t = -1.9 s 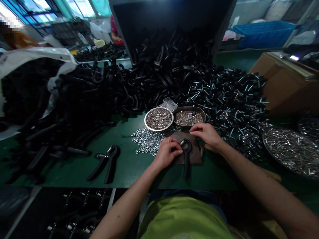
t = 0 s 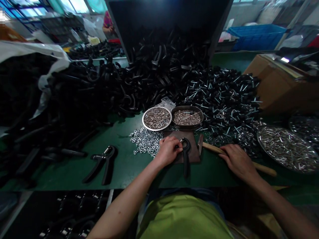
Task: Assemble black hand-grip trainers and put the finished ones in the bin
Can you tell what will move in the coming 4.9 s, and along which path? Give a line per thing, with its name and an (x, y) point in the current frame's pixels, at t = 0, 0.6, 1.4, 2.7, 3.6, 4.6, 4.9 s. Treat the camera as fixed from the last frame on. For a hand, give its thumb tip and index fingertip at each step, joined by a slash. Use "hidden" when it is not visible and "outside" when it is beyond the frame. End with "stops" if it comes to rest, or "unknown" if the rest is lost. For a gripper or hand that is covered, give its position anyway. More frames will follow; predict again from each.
black hand-grip trainer: (185, 150) (186, 151) (183, 153) (100, 162) hidden (98, 163) (98, 163)
wooden-handled hammer: (235, 156) (225, 155) (226, 172) (231, 160) (240, 162) stops
black plastic grip handle: hidden hidden hidden hidden (139, 104) (149, 147) (147, 147)
metal coil spring: hidden hidden hidden hidden hidden (212, 122) (200, 146)
left hand: (181, 150)/(182, 150) (182, 149)/(180, 147) (177, 158)/(173, 156) (96, 158)/(93, 158) (143, 103)/(138, 99) (146, 150)/(153, 143) (149, 149)/(152, 144)
right hand: (221, 154)/(220, 151) (208, 147)/(201, 135) (210, 164)/(198, 150) (222, 160)/(219, 148) (232, 126)/(227, 124) (213, 121)/(211, 120) (202, 146)/(197, 143)

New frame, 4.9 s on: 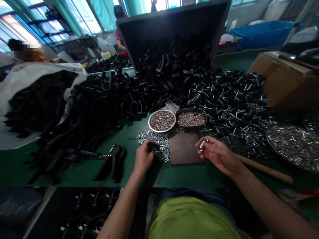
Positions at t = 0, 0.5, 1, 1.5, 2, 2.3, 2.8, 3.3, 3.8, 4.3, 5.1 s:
black plastic grip handle: (153, 147) (170, 165) (175, 167) (187, 170) (182, 174) (190, 174) (192, 170) (181, 170) (182, 169) (180, 168) (183, 157)
metal coil spring: (202, 145) (190, 161) (192, 158) (193, 157) (184, 155) (193, 155) (195, 154) (178, 149) (175, 150) (175, 151) (184, 142)
adjustment screw with black knob: hidden hidden hidden hidden hidden hidden hidden hidden (189, 162) (185, 160) (185, 155)
left hand: (155, 149)/(157, 145) (185, 165)/(180, 162) (186, 165)/(185, 165) (202, 175)/(197, 171) (189, 165)/(190, 168) (189, 157)/(200, 171) (197, 163)/(198, 172) (175, 151)/(186, 160) (179, 156)/(181, 156) (181, 157)/(181, 159) (192, 162)/(178, 151)
right hand: (204, 144)/(200, 142) (188, 162)/(187, 161) (188, 160)/(187, 156) (188, 160)/(187, 158) (226, 161)/(225, 162) (211, 163)/(210, 167) (196, 164)/(192, 165) (221, 133)/(222, 131) (196, 165)/(189, 163) (190, 160)/(186, 155) (188, 151)/(185, 156)

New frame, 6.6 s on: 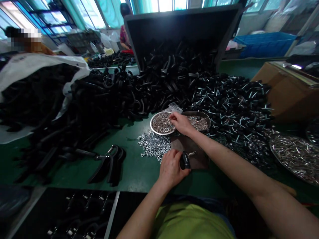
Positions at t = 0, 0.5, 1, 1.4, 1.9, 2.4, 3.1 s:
metal coil spring: (191, 154) (191, 154) (192, 154) (192, 153) (189, 148) (179, 143) (189, 149)
adjustment screw with black knob: (186, 159) (186, 160) (186, 160) (187, 160) (184, 155) (176, 151) hidden
left hand: (187, 169)/(184, 155) (187, 169)/(184, 156) (187, 168)/(184, 156) (188, 170)/(187, 153) (189, 163)/(182, 149) (170, 148)/(178, 150) (190, 166)/(186, 151)
right hand: (172, 121)/(168, 119) (188, 152)/(184, 154) (182, 157)/(178, 156) (197, 128)/(196, 128) (200, 122)/(200, 123) (186, 151)/(186, 152) (190, 155)/(188, 154)

